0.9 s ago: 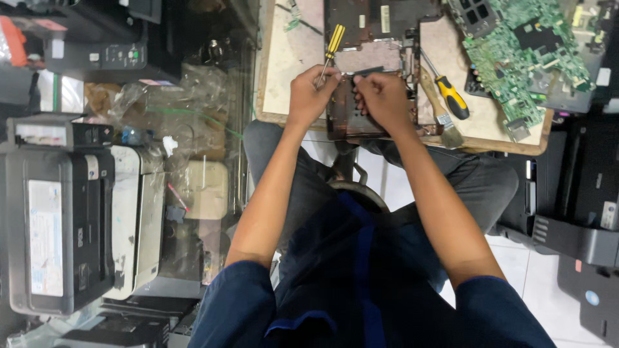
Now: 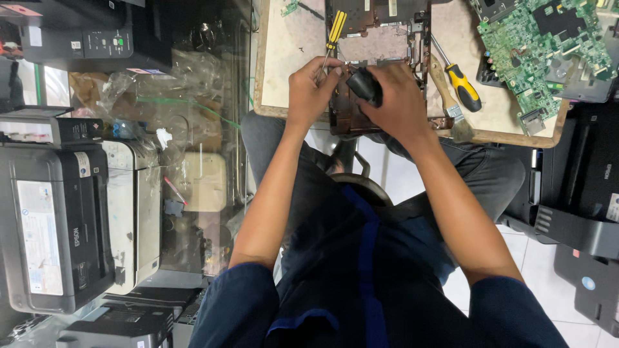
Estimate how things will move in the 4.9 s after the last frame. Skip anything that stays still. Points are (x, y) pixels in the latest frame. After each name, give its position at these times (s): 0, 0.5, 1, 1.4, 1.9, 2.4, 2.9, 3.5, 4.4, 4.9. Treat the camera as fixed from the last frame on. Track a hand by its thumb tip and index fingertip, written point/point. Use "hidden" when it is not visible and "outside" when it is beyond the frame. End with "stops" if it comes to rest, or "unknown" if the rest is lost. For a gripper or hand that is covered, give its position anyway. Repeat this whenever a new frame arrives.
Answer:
small yellow-handled screwdriver: (332, 41) (329, 42) (327, 41) (327, 46) (316, 47) (315, 52) (314, 38) (315, 28) (297, 34) (287, 47)
small flat black laptop part: (365, 86) (391, 43) (383, 45) (350, 76) (344, 70) (334, 73) (334, 54) (342, 54) (326, 52) (319, 59)
left hand: (337, 70)/(341, 67) (336, 69)/(339, 65) (335, 71)/(335, 72) (344, 72)/(341, 70) (340, 76)/(334, 70) (334, 77)/(331, 68) (333, 61)/(326, 47) (331, 55)/(331, 55) (308, 57)/(317, 56) (302, 64)/(312, 64)
right hand: (361, 100)/(367, 67) (395, 45)/(392, 31) (389, 65)/(386, 40) (347, 91)/(349, 88) (354, 70)/(342, 50) (344, 62)/(334, 60) (355, 44)/(351, 43) (360, 39)/(360, 38) (371, 39)/(363, 43) (341, 96)/(331, 94)

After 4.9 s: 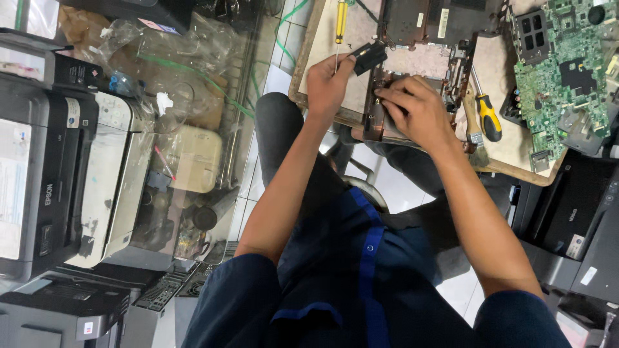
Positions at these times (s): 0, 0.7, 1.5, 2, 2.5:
small yellow-handled screwdriver: (339, 37) (347, 41) (367, 57) (356, 59) (367, 53)
small flat black laptop part: (368, 57) (371, 65) (375, 83) (360, 93) (366, 88)
left hand: (351, 57)/(358, 60) (354, 65)/(359, 63) (367, 83)/(370, 76) (348, 89)/(357, 75) (364, 76)/(365, 68)
right hand: (385, 98)/(376, 93) (385, 96)/(378, 94) (396, 80)/(392, 76) (396, 80)/(395, 75) (398, 79)/(398, 75)

